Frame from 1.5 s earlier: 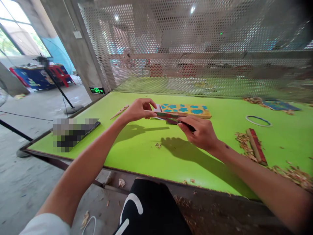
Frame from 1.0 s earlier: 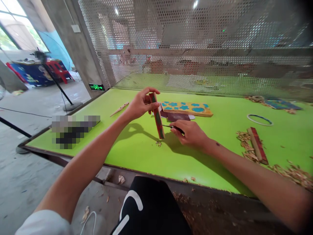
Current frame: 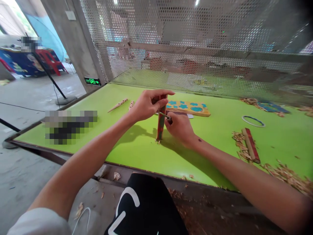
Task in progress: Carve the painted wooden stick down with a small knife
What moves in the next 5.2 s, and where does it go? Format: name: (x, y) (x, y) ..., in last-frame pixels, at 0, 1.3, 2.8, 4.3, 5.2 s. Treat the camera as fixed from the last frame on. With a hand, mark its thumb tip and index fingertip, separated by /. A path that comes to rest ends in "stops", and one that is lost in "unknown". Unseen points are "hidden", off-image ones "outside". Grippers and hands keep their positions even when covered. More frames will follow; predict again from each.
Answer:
small carving knife: (166, 117) (167, 119) (166, 127) (168, 130) (173, 123)
left hand: (168, 102)/(174, 95) (171, 103)/(176, 97) (168, 101)/(172, 97) (165, 93)/(164, 95) (165, 101)/(167, 95)
right hand: (166, 119)/(167, 123) (166, 122)/(168, 126) (166, 129)/(168, 131) (169, 132)/(170, 134) (173, 125)/(175, 128)

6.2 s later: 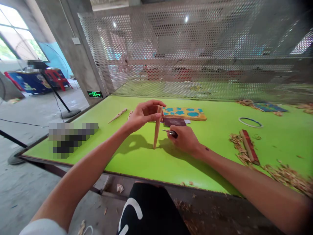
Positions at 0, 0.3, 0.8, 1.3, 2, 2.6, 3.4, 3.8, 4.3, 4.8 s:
red and green painted wooden stick: (157, 127) (155, 125) (155, 125) (154, 125) (153, 124) (153, 124) (170, 130) (163, 123) (162, 125) (161, 125)
small carving knife: (171, 133) (170, 134) (170, 134) (170, 134) (169, 135) (169, 135) (193, 116) (175, 132) (166, 137) (165, 141)
left hand: (162, 116)/(164, 107) (158, 111)/(159, 104) (158, 111)/(158, 104) (157, 110)/(158, 103) (156, 109)/(159, 102) (157, 112)/(158, 103) (166, 132)/(163, 129) (162, 118)/(158, 113) (166, 120)/(162, 110) (165, 119)/(160, 105)
right hand: (170, 133)/(173, 137) (169, 135)/(173, 138) (168, 135)/(172, 139) (168, 135)/(173, 139) (168, 136)/(171, 140) (167, 137)/(171, 140) (187, 114)/(192, 123) (172, 133)/(176, 137) (167, 139)/(166, 140) (166, 143)/(167, 144)

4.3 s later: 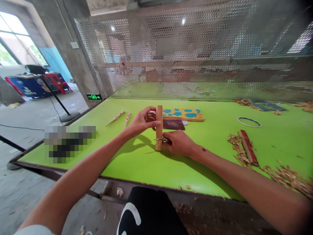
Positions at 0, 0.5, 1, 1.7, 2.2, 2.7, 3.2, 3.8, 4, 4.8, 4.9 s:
red and green painted wooden stick: (159, 128) (157, 128) (152, 130) (152, 130) (155, 129) (154, 129) (153, 129) (152, 129) (150, 131) stops
left hand: (162, 123)/(159, 112) (162, 122)/(157, 107) (155, 115)/(150, 108) (153, 115)/(155, 109) (158, 112)/(157, 106) (154, 110)/(153, 106) (154, 111)/(153, 107) (152, 107)/(149, 107) (149, 99)/(145, 112) (150, 104)/(143, 112) (149, 105)/(142, 112)
right hand: (165, 141)/(164, 142) (163, 145)/(165, 146) (163, 148)/(166, 147) (162, 142)/(165, 144) (162, 136)/(165, 137) (162, 138)/(165, 138) (163, 140)/(166, 140) stops

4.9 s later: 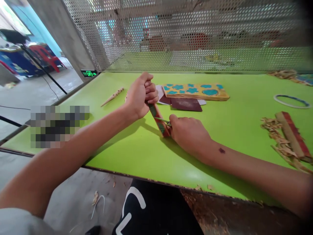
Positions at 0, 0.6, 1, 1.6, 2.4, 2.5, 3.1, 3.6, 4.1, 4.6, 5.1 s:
small carving knife: (167, 123) (168, 125) (169, 127) (170, 128) (171, 130) (172, 130) (174, 133) (175, 134) (177, 136) (179, 137) (182, 136)
left hand: (154, 73)/(144, 85) (152, 72)/(141, 86) (150, 73)/(139, 87) stops
right hand: (174, 125)/(173, 126) (176, 128)/(175, 129) (176, 130)/(177, 130) (178, 131)/(177, 132) (182, 132)/(180, 134) (184, 132)/(181, 135) (192, 136)/(183, 139) (194, 137)/(185, 140) (196, 139)/(187, 142) (198, 140)/(189, 143) (190, 137)/(191, 141)

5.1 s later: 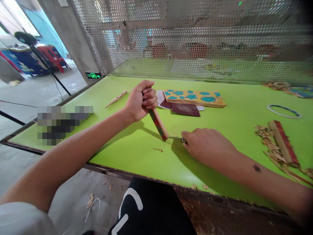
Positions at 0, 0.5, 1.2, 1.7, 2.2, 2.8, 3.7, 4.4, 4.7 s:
red and green painted wooden stick: (155, 116) (158, 112) (163, 111) (167, 111) (170, 111) (180, 106) (172, 112) (169, 112) (169, 112)
small carving knife: (181, 139) (174, 132) (173, 131) (174, 132) (175, 132) (176, 130) (179, 106) (177, 105) (177, 105)
left hand: (154, 79)/(142, 93) (155, 69)/(154, 91) (171, 82)/(176, 95) (175, 105)/(176, 107) (172, 126)/(169, 123) (168, 106)/(161, 98) (179, 83)/(185, 81) (180, 91)/(181, 81) (179, 93)/(181, 81)
right hand: (189, 141)/(189, 144) (178, 133)/(180, 135) (175, 132)/(177, 133) (174, 134)/(177, 134) (174, 133)/(175, 134) (177, 131)/(178, 133) (178, 108)/(177, 110) (176, 107)/(175, 109) (176, 110)/(174, 110)

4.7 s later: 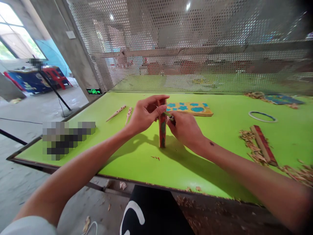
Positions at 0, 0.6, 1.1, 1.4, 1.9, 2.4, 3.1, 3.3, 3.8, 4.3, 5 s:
small carving knife: (170, 117) (169, 119) (168, 125) (168, 123) (168, 126) (168, 131) (167, 129) (167, 131) (167, 134) (167, 139) (166, 133)
left hand: (169, 108)/(170, 98) (169, 111)/(169, 98) (163, 102)/(167, 98) (165, 103)/(170, 99) (164, 102)/(168, 99) (161, 102)/(164, 99) (162, 101)/(163, 100) (162, 101)/(163, 100) (160, 100)/(161, 100) stops
right hand: (170, 121)/(168, 121) (168, 123)/(167, 123) (168, 128)/(168, 131) (167, 126)/(168, 128) (168, 132)/(169, 131) (170, 135)/(170, 135) (168, 133)/(169, 133) (167, 135)/(169, 134) (169, 137)/(171, 138) (169, 140)/(171, 141) (170, 137)/(171, 137)

